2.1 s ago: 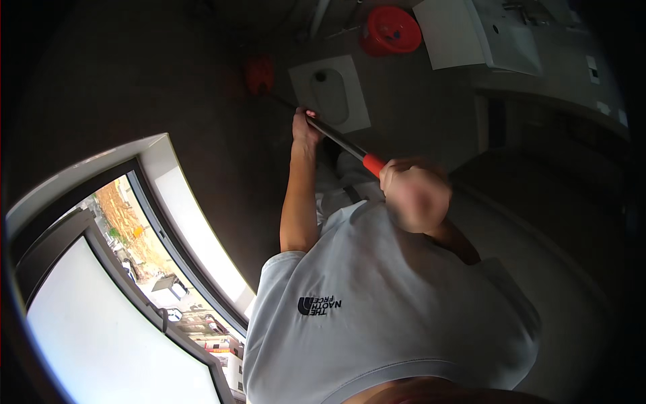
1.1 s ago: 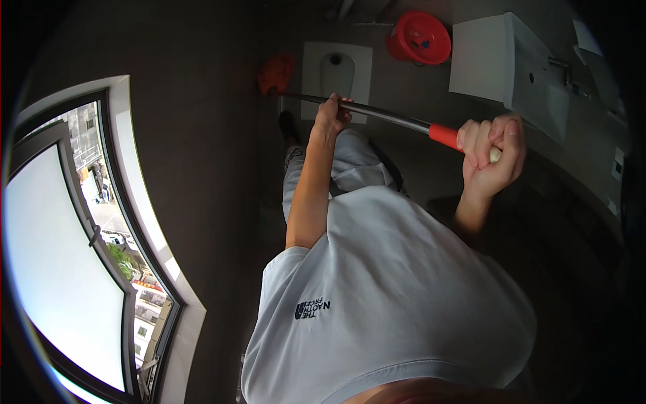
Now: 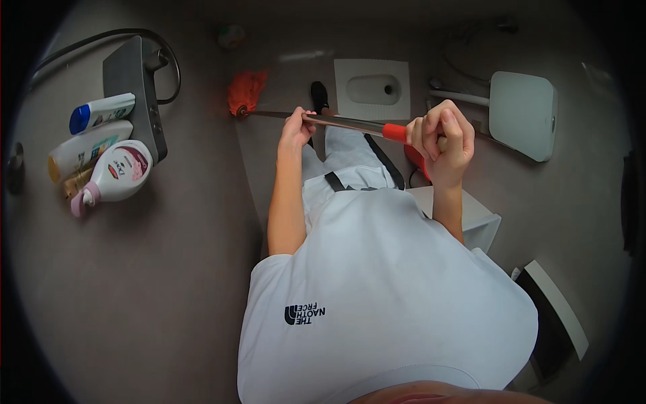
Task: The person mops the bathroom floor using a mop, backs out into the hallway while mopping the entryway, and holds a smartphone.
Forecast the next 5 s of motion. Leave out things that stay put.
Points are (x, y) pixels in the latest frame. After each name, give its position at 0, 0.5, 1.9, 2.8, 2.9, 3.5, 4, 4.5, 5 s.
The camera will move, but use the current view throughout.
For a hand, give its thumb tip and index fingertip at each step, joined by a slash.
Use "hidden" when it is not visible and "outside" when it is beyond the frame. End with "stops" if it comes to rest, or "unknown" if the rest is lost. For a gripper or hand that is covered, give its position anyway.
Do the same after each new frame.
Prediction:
mop with orange head and metal handle: (301, 117) (344, 138) (330, 231) (404, 224) (407, 224) (377, 250) (330, 267) (325, 268) (354, 257)
left hand: (304, 107)/(306, 109) (331, 115)/(333, 118) (323, 194)/(326, 196) (387, 178)/(384, 184) (391, 179)/(388, 185) (387, 225)/(383, 230) (336, 235)/(334, 241) (335, 246)/(334, 251) (360, 236)/(359, 242)
right hand: (448, 111)/(434, 131) (482, 200)/(468, 216) (424, 263)/(416, 270) (445, 293)/(441, 295) (445, 290)/(441, 293) (452, 297)/(445, 302) (403, 304)/(400, 307) (377, 309)/(380, 294) (395, 309)/(397, 306)

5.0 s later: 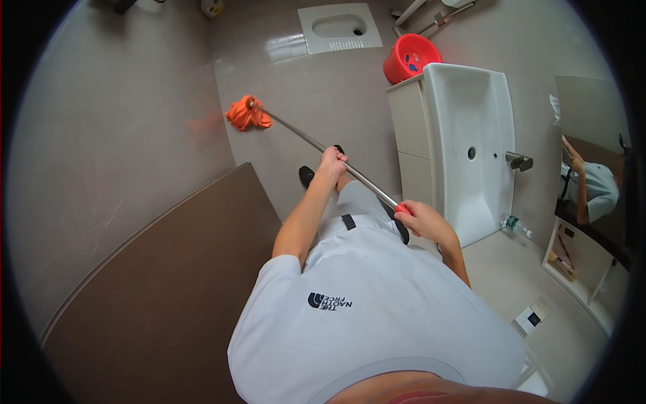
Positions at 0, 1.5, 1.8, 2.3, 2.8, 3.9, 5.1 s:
mop with orange head and metal handle: (318, 145) (309, 106) (336, 157) (360, 219) (349, 223) (329, 116) (359, 146)
left hand: (335, 145)/(333, 149) (284, 207)/(287, 202) (327, 183)/(338, 184) (377, 227)/(378, 229) (359, 225)/(360, 227) (260, 203)/(265, 196) (239, 223)/(241, 218)
right hand: (395, 217)/(399, 217) (339, 186)/(339, 173) (374, 230)/(377, 217) (414, 346)/(423, 328) (393, 332)/(402, 323) (370, 193)/(368, 198) (364, 231)/(362, 238)

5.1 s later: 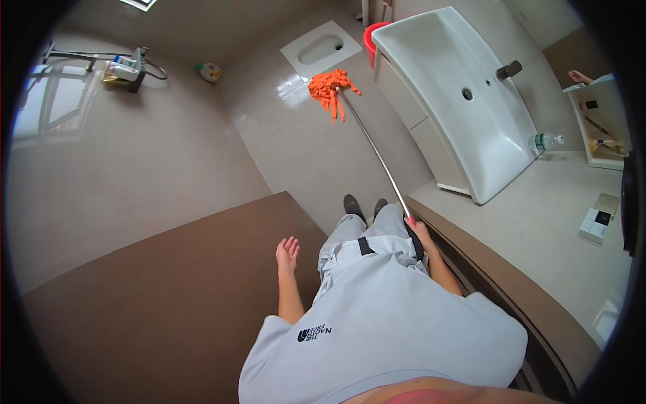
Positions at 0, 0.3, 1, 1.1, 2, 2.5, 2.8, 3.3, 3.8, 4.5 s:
mop with orange head and metal handle: (369, 139) (358, 109) (384, 201) (380, 208) (334, 167) (279, 112) (256, 91) (224, 62) (215, 59) (275, 84)
left hand: (283, 243)/(286, 239) (297, 257)/(301, 253) (400, 201)/(400, 212) (404, 209)/(404, 215) (358, 172)/(361, 172) (303, 121)/(299, 123) (281, 100)/(278, 104) (246, 66)/(245, 69) (239, 65)/(236, 66) (306, 101)/(306, 103)
right hand: (405, 218)/(408, 227) (386, 167)/(391, 177) (445, 328)/(451, 330) (454, 331)/(463, 331) (414, 225)/(420, 233) (304, 138)/(301, 148) (268, 108)/(263, 116) (223, 67)/(217, 74) (209, 68)/(206, 72) (295, 111)/(298, 113)

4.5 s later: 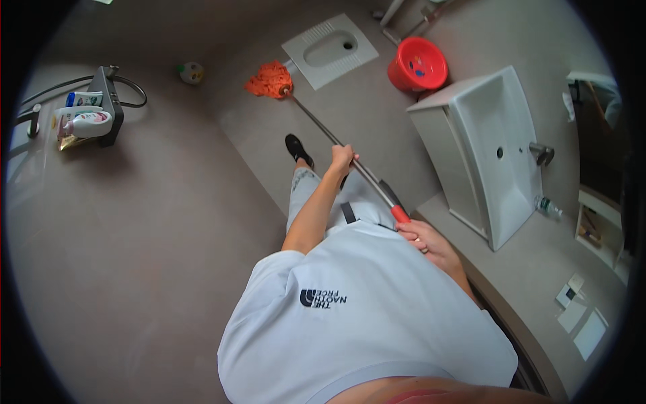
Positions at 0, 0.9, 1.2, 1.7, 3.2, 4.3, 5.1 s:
mop with orange head and metal handle: (334, 139) (358, 173) (327, 215) (314, 228) (423, 282) (396, 293) (420, 309)
left hand: (351, 148)/(353, 152) (384, 158)/(386, 161) (348, 185)/(350, 187) (328, 198)/(330, 200) (414, 254)/(417, 254) (381, 266)/(385, 262) (414, 284)/(415, 278)
right hand: (404, 224)/(405, 225) (506, 197)/(499, 191) (453, 208)/(444, 201) (416, 239)/(405, 242) (400, 353)/(407, 351) (426, 340)/(431, 338) (430, 355)/(437, 354)

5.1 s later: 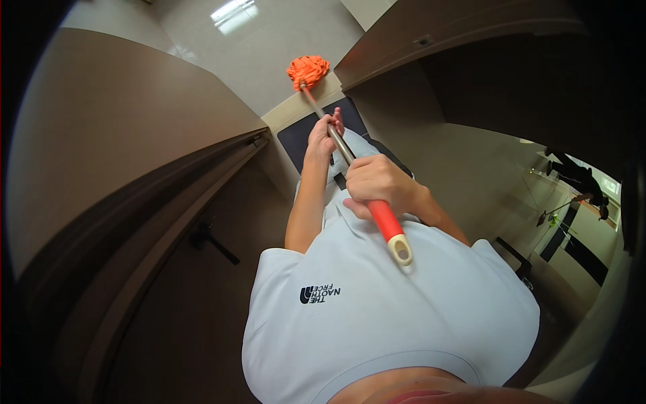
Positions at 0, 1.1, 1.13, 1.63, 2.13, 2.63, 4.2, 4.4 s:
mop with orange head and metal handle: (325, 119) (385, 113) (383, 111) (370, 96) (310, 65) (277, 37) outside outside
left hand: (335, 118)/(336, 110) (379, 112)/(380, 115) (378, 112)/(379, 114) (380, 100)/(382, 97) (332, 75)/(332, 80) (296, 53)/(293, 54) outside outside
right hand: (348, 204)/(365, 200) (462, 160)/(472, 164) (458, 161)/(468, 163) (502, 161)/(508, 166) (392, 97)/(397, 106) (331, 58)/(338, 57) outside outside

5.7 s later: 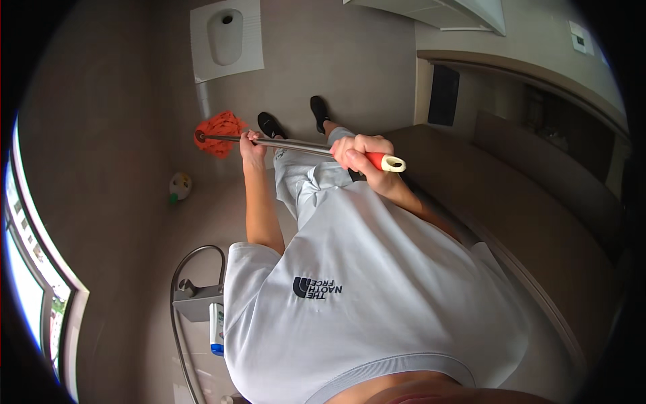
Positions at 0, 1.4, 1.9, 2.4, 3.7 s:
mop with orange head and metal handle: (257, 141) (443, 104) (318, 100) (265, 143) (442, 60)
left hand: (244, 129)/(244, 135) (416, 103)/(417, 102) (318, 87)/(324, 87) (256, 134)/(258, 134) (399, 50)/(399, 51)
right hand: (347, 152)/(363, 163) (544, 198)/(539, 196) (486, 72)/(489, 64) (368, 119)/(371, 119) (553, 176)/(552, 157)

